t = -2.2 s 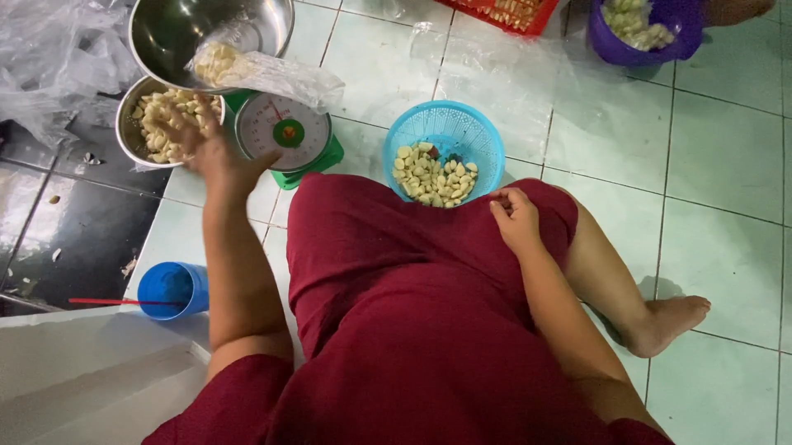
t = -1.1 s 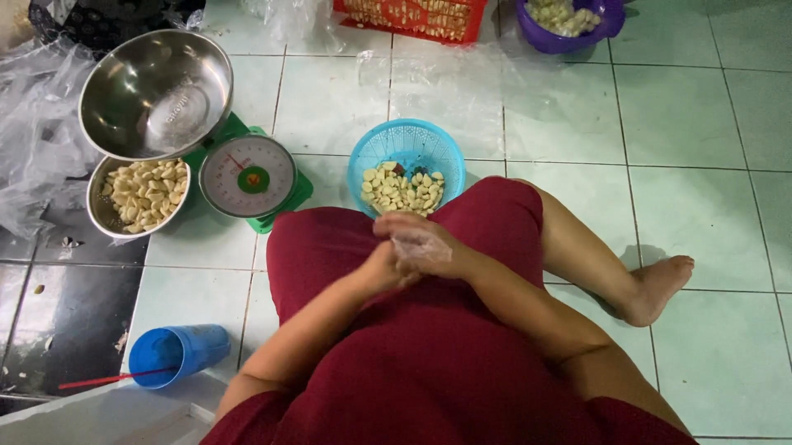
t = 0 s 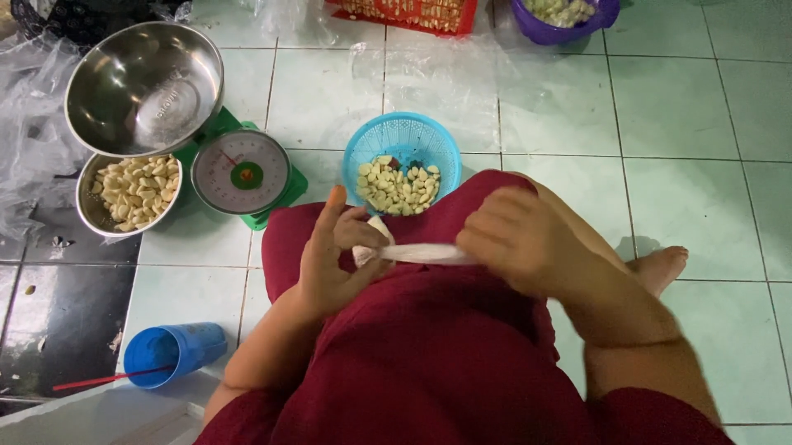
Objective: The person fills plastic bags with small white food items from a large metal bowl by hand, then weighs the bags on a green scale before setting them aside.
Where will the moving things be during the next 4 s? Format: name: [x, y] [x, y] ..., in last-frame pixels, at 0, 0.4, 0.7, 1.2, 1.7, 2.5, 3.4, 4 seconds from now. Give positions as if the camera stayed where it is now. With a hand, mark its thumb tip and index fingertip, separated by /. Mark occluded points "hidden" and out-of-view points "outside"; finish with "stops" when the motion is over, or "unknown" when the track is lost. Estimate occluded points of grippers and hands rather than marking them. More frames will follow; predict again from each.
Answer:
small clear plastic bag filled with garlic: [377, 242] [428, 174] [391, 189] [421, 221] [418, 263] [408, 269] [384, 261] [386, 261]
left hand: [390, 256]/[335, 185] [393, 142]/[321, 88] [387, 164]/[327, 109] [420, 225]/[371, 173] [420, 261]/[399, 201] [413, 271]/[407, 230] [396, 253]/[336, 227] [389, 244]/[366, 185]
right hand: [464, 242]/[472, 242] [380, 178]/[371, 197] [403, 172]/[404, 188] [434, 202]/[410, 203] [412, 254]/[410, 239] [406, 264]/[407, 254] [406, 278]/[415, 277] [391, 249]/[398, 246]

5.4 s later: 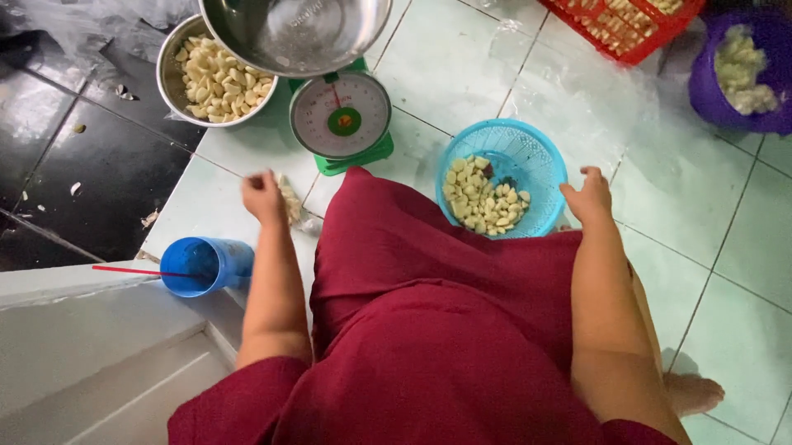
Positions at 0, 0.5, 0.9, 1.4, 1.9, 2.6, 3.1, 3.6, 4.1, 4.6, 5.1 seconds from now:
light blue plastic colander: [502, 179] [497, 183] [504, 179] [526, 163] [619, 137] [610, 119] [589, 107] [593, 103] [602, 103] [618, 102] [603, 100]
metal bowl of peeled garlic: [218, 74] [210, 76] [216, 80] [164, 136] [390, 154] [502, 175] stops
left hand: [267, 169]/[261, 174] [230, 103]/[244, 117] [209, 144]/[212, 151] [187, 213]/[175, 217] [337, 224]/[333, 213] [459, 185]/[454, 172] [455, 145]/[430, 137] [445, 124]/[455, 112] [452, 130]/[472, 119] [457, 134]/[473, 128] [485, 152]/[449, 113]
right hand: [555, 184]/[579, 171] [535, 199]/[549, 194] [538, 196]/[549, 189] [572, 181]/[572, 181] [640, 186]/[660, 166] [654, 156]/[671, 140] [630, 144]/[640, 126] [618, 150]/[634, 129] [619, 156]/[636, 135] [632, 159]/[653, 140] [612, 153]/[634, 144]

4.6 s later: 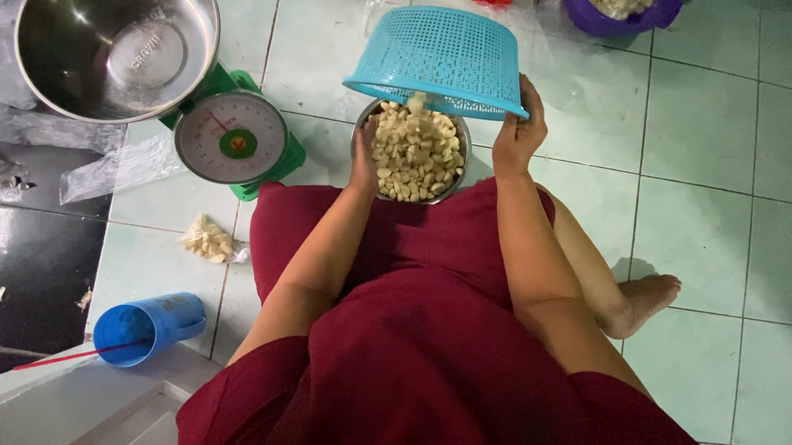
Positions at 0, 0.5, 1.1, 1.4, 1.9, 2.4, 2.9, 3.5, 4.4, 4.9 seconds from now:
small clear plastic bag filled with garlic: [210, 240] [210, 240] [210, 240] [210, 240] [210, 240] [184, 229] outside hidden hidden hidden
light blue plastic colander: [437, 62] [447, 59] [6, 234] outside outside stops
empty narrow clear plastic bag: hidden hidden hidden hidden hidden hidden hidden hidden [499, 95] [479, 39]
left hand: [355, 129]/[374, 117] [384, 139]/[338, 111] [173, 254]/[166, 255] [143, 258]/[148, 251] [106, 193]/[75, 201] [214, 216]/[184, 231] outside [304, 178]/[301, 170] [364, 137]/[361, 139] [370, 137]/[359, 132]
right hand: [515, 103]/[526, 79] [504, 101]/[524, 87] [370, 166]/[359, 149] [379, 163]/[369, 155] [392, 159]/[383, 154] [384, 160]/[379, 155] [394, 155]/[389, 151] [414, 163]/[420, 159] [485, 136]/[487, 138] [487, 96]/[477, 86]

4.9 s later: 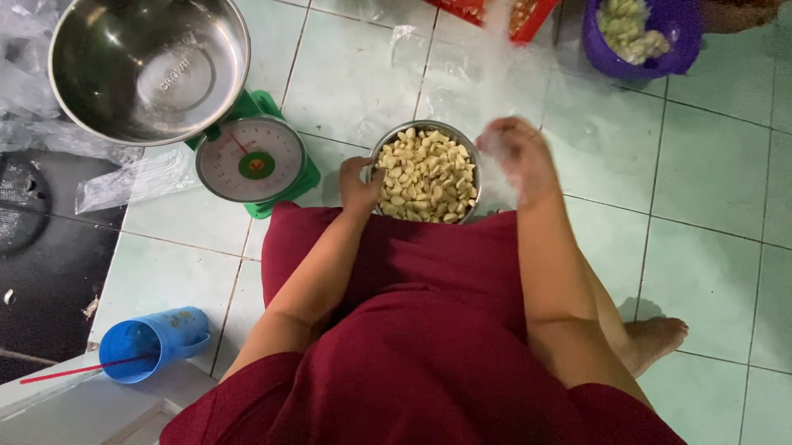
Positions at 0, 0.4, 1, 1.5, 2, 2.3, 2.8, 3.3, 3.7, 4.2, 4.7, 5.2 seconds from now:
light blue plastic colander: outside outside outside outside [110, 268] [127, 258] [129, 247] stops
empty narrow clear plastic bag: [497, 87] [442, 175] [431, 207] [425, 192] [445, 171] [444, 176] [407, 207] [396, 217] [404, 244] [390, 213] [390, 214] [356, 203]
left hand: [382, 169]/[372, 163] [435, 231]/[419, 206] [404, 228]/[396, 233] [202, 193]/[196, 197] [211, 227]/[182, 244] [219, 228]/[212, 236] [409, 262]/[385, 216] [392, 251]/[390, 222] [413, 276]/[398, 218] [371, 225]/[368, 186] [405, 230]/[391, 184] [381, 209]/[349, 192]
right hand: [502, 141]/[493, 130] [456, 176]/[446, 154] [502, 180]/[498, 170] [513, 178]/[507, 178] [548, 194]/[516, 180] [512, 185]/[509, 183] [399, 269]/[405, 255] [410, 243]/[416, 233] [409, 240]/[410, 234] [406, 258]/[392, 249] [413, 230]/[391, 215] [422, 178]/[424, 159]

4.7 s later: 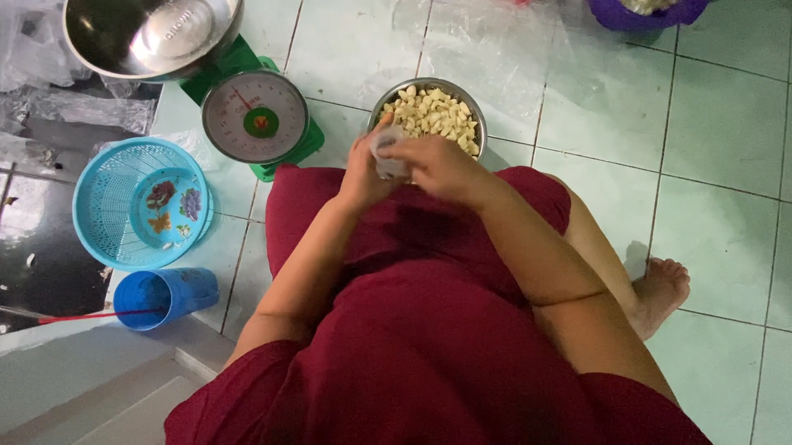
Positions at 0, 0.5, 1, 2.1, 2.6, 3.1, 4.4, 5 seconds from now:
empty narrow clear plastic bag: [390, 152] [357, 148] [356, 158] [360, 161] [360, 162] [364, 161] [357, 165] [359, 175]
small handful of garlic cloves: hidden hidden hidden hidden hidden [415, 107] [412, 103] [382, 80]
left hand: [406, 175]/[391, 124] [383, 155]/[350, 137] [385, 162]/[342, 145] [381, 165]/[349, 144] [381, 164]/[356, 142] [382, 165]/[356, 142] [381, 170]/[351, 148] [384, 176]/[356, 153]
right hand: [413, 160]/[390, 147] [426, 133]/[427, 114] [438, 120]/[437, 117] [454, 99]/[455, 105] [397, 116]/[401, 117] [396, 130]/[400, 118] [415, 97]/[417, 101] [398, 65]/[379, 67]

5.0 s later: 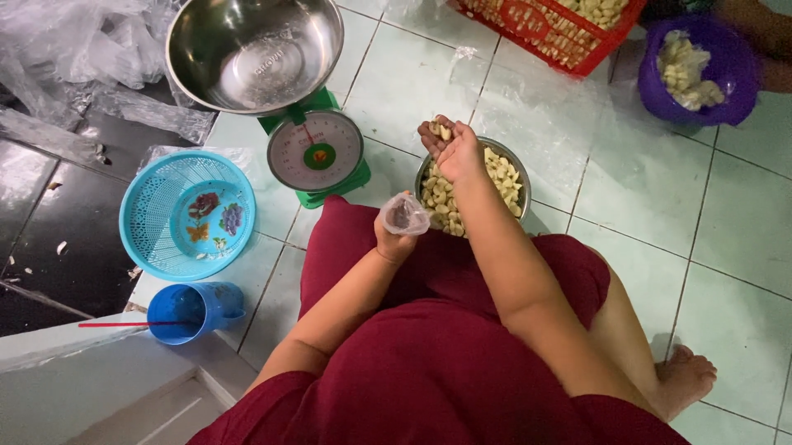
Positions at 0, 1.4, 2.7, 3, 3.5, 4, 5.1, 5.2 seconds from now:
empty narrow clear plastic bag: [405, 216] [411, 218] [414, 221] [411, 221] [375, 266] [339, 279] [413, 189] [418, 194]
left hand: [428, 221]/[405, 195] [435, 225]/[417, 202] [436, 228]/[417, 201] [434, 226]/[415, 203] [377, 257]/[380, 257] [356, 261]/[352, 235] [445, 196]/[418, 172] [444, 193]/[412, 172]
right hand: [457, 119]/[439, 117] [458, 125]/[454, 124] [444, 119]/[443, 128] [435, 128]/[427, 126] [330, 233]/[329, 231] [186, 167]/[180, 142] [436, 187]/[457, 151] [438, 192]/[457, 154]

